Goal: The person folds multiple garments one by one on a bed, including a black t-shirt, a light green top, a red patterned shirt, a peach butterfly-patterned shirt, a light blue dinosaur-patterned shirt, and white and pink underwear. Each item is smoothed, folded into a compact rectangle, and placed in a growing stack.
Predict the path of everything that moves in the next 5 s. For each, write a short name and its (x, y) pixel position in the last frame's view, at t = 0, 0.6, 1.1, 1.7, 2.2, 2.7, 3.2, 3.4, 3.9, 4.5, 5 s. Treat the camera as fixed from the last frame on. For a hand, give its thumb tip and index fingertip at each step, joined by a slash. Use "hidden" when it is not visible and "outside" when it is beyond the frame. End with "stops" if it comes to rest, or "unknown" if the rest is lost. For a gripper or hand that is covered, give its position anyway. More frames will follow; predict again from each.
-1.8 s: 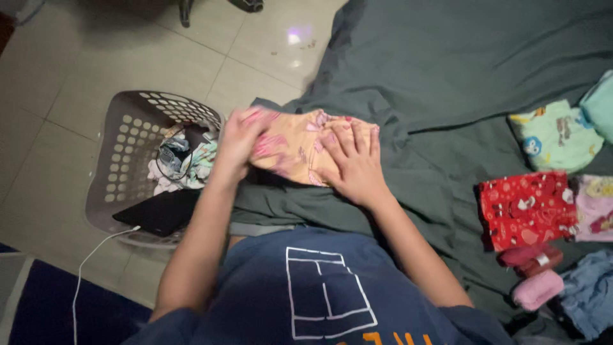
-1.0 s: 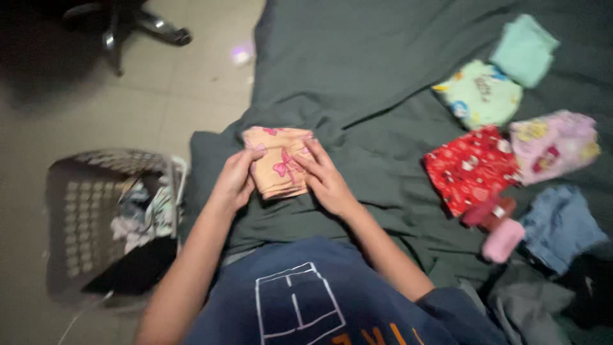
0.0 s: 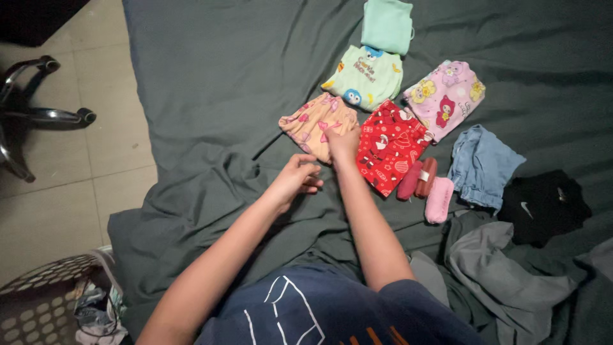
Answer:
peach bow-patterned garment: (318, 125) (330, 134) (339, 143) stops
mint dinosaur-patterned shirt: (113, 305) (113, 305) (113, 305) (148, 296) (133, 304) (132, 306) (68, 336) (109, 289) (131, 209) (170, 225) (168, 229)
left hand: (316, 168)/(315, 160) (302, 174)/(300, 166) (116, 259)/(112, 257) (146, 305)/(146, 305) (136, 314)/(126, 310) (130, 306)/(129, 303) (14, 312)/(6, 299) (79, 281)/(54, 252) (77, 289)/(92, 274) (248, 263)/(241, 238) (252, 264)/(248, 262)
right hand: (324, 127)/(344, 121) (310, 143)/(340, 116) (107, 271)/(87, 247) (131, 297)/(136, 291) (148, 293)/(141, 285) (144, 288)/(142, 278) (100, 290)/(93, 280) (155, 216)/(147, 203) (281, 193)/(267, 196) (269, 257)/(258, 249) (273, 255)/(266, 243)

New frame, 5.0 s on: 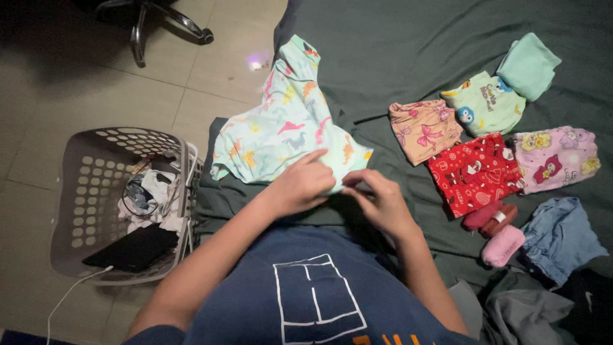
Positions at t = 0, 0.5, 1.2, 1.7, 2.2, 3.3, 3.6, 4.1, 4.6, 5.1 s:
mint dinosaur-patterned shirt: (287, 129) (291, 143) (291, 142) (290, 140) (289, 143) (316, 117) (308, 110) (286, 133) (276, 133) (280, 119)
left hand: (329, 191)/(328, 186) (324, 215)/(308, 207) (318, 199)/(318, 199) (305, 186)/(310, 189) (280, 152)/(289, 152) (293, 173)/(291, 168) (275, 117)/(294, 125) (225, 110)/(240, 113) (154, 125)/(161, 122) (81, 104)/(78, 89)
right hand: (346, 193)/(345, 181) (342, 213)/(344, 206) (333, 200)/(332, 188) (329, 205)/(331, 195) (341, 210)/(334, 204) (319, 101)/(302, 86) (319, 93)/(312, 78) (362, 93)/(355, 83) (405, 140)/(405, 110) (481, 98)/(497, 57)

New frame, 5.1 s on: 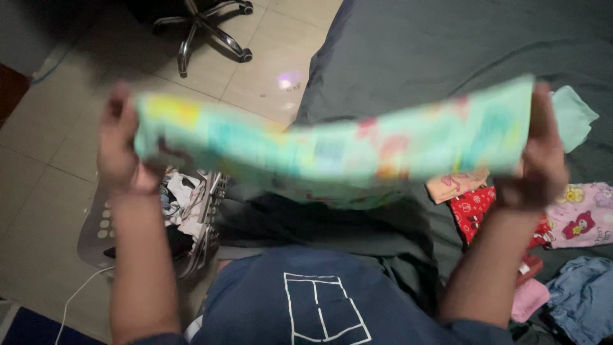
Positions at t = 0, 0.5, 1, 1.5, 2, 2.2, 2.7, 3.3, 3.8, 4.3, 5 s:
mint dinosaur-patterned shirt: (330, 149) (337, 128) (339, 131) (333, 122) (308, 107) (308, 155) (309, 160) (308, 170) (321, 101) (309, 174) (303, 185)
left hand: (130, 112)/(128, 97) (306, 201)/(305, 169) (271, 165)/(266, 154) (242, 129)/(247, 119) (190, 150)/(198, 144) (227, 212)/(235, 207) (262, 146)/(254, 152) (260, 156)/(253, 157) (212, 97)/(203, 84) (236, 211)/(237, 207) (263, 154)/(252, 145)
right hand: (512, 136)/(530, 97) (371, 183)/(365, 163) (411, 167)/(415, 154) (399, 133)/(406, 123) (405, 138)/(414, 128) (385, 207)/(385, 200) (365, 133)/(362, 137) (365, 137)/(359, 139) (428, 101)/(425, 96) (375, 207)/(382, 194) (356, 156)/(369, 142)

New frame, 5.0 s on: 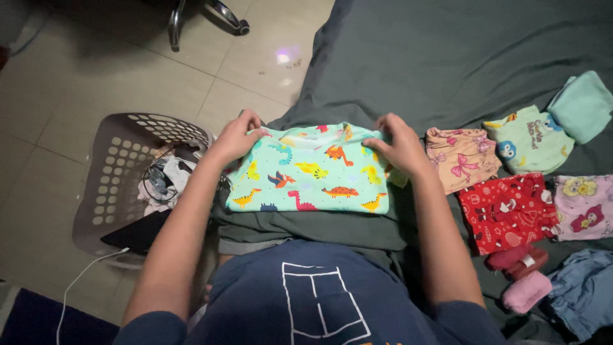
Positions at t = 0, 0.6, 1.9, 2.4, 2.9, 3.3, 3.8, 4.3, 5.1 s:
mint dinosaur-patterned shirt: (309, 171) (306, 165) (285, 155) (275, 162) (268, 158) (436, 160) (550, 198) outside outside
left hand: (268, 136)/(256, 126) (223, 127)/(213, 120) (245, 122)/(269, 125) (252, 145)/(229, 133) (261, 142)/(261, 132) (440, 147)/(434, 107) (541, 210)/(582, 183) outside (501, 156)/(513, 137)
right hand: (367, 143)/(382, 128) (401, 134)/(408, 133) (282, 175)/(294, 152) (246, 199)/(249, 147) (292, 132)/(304, 111) (461, 186)/(478, 155) (572, 225)/(594, 202) outside (543, 145)/(573, 140)

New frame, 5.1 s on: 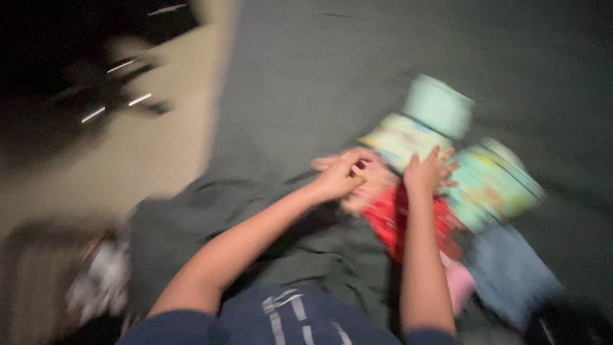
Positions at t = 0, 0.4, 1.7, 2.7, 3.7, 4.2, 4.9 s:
white tank top: (107, 266) (107, 266) (111, 257) (174, 199) (215, 192) (202, 183) (228, 210)
pale pink underwear: hidden hidden (78, 294) (112, 320) stops
left hand: (359, 179)/(365, 160) (140, 252)/(134, 245) (104, 259)/(107, 254) (185, 233)/(179, 224) (160, 196)/(149, 185) (150, 280)/(158, 267) (180, 193)/(183, 200)
right hand: (404, 156)/(426, 145) (138, 233)/(123, 216) (111, 245)/(116, 239) (209, 239)/(201, 214) (273, 165)/(282, 161) (290, 214)/(274, 210) (275, 205)/(282, 203)

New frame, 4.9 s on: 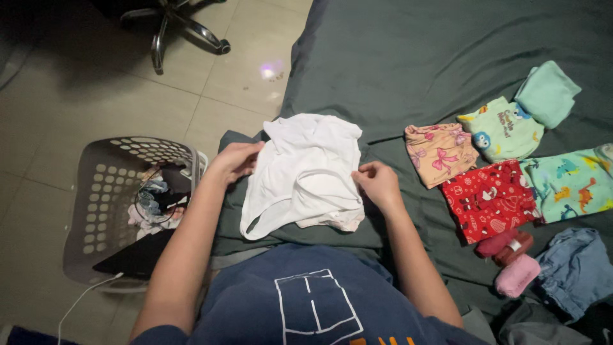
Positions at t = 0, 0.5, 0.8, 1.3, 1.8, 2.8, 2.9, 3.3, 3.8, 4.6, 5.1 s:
white tank top: (306, 171) (312, 136) (318, 98) (322, 112) (317, 117) (314, 129) (313, 130) (296, 116) (349, 115) (334, 98) (336, 97)
left hand: (261, 146)/(261, 153) (245, 102)/(232, 104) (225, 63)/(222, 55) (208, 70)/(209, 61) (312, 157)/(291, 103) (304, 136)/(308, 121) (302, 138)/(301, 125) (238, 113)/(235, 105) (299, 106)/(323, 125) (257, 90)/(266, 73) (254, 76)/(257, 81)
right hand: (355, 175)/(361, 174) (403, 115)/(401, 110) (398, 73)/(404, 67) (433, 60)/(436, 53) (341, 141)/(341, 97) (318, 139)/(308, 149) (316, 138)/(310, 142) (344, 98)/(341, 97) (363, 73)/(353, 74) (412, 73)/(405, 77) (421, 73)/(416, 77)

